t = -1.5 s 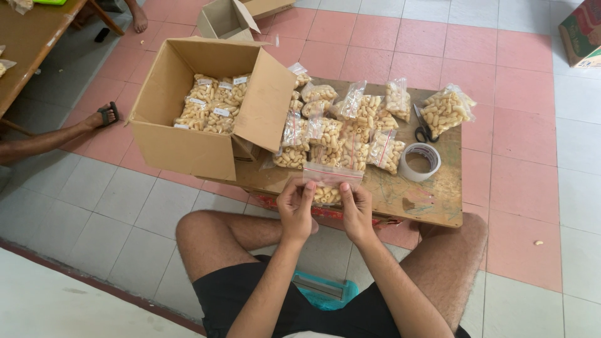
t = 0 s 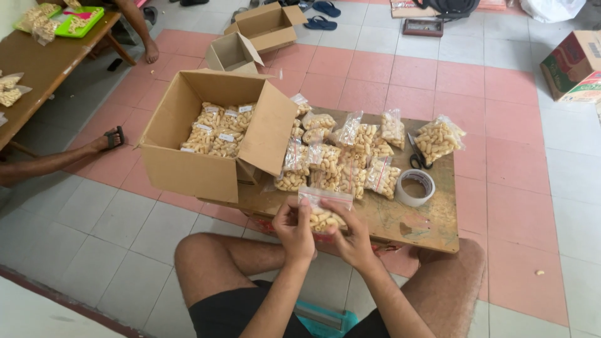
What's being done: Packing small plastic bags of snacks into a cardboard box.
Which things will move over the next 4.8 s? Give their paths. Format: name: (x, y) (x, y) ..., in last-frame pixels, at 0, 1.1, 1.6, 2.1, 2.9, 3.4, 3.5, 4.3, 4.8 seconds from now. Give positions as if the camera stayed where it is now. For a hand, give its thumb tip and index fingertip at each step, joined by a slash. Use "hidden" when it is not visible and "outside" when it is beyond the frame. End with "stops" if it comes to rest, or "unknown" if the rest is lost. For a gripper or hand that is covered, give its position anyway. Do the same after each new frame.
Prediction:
small clear zip bag of snacks: (325, 215) (321, 222) (331, 213) (332, 208) (330, 208) (291, 184) (269, 181) (177, 132) (214, 108)
left hand: (306, 199)/(310, 214) (296, 198)/(294, 209) (307, 203)/(320, 197) (328, 222)/(318, 193) (328, 221)/(315, 193) (292, 200)/(273, 174) (274, 194)/(250, 167) (185, 140)/(150, 130) (217, 102)/(203, 94)
right hand: (321, 230)/(322, 200) (313, 232)/(324, 206) (321, 227)/(342, 194) (326, 222)/(346, 188) (323, 222)/(345, 186) (326, 213)/(352, 177) (329, 211)/(353, 178) (327, 207)/(346, 176) (323, 208)/(337, 180)

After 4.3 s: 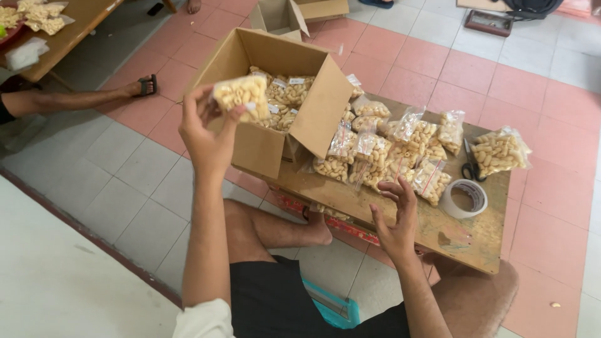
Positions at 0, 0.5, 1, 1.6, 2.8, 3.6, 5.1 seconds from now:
small clear zip bag of snacks: (241, 96) (265, 74) (283, 88) (283, 88) (282, 88) (283, 87) (299, 82)
left hand: (248, 106)/(213, 89) (270, 68)/(256, 57) (288, 78)/(276, 74) (290, 80)/(272, 76) (291, 78)/(271, 75) (291, 78)/(271, 75) (366, 143)/(355, 137)
right hand: (373, 203)/(403, 175) (369, 203)/(392, 177) (365, 204)/(386, 177) (359, 204)/(378, 176) (360, 203)/(378, 176) (361, 203)/(381, 176) (408, 198)/(432, 180)

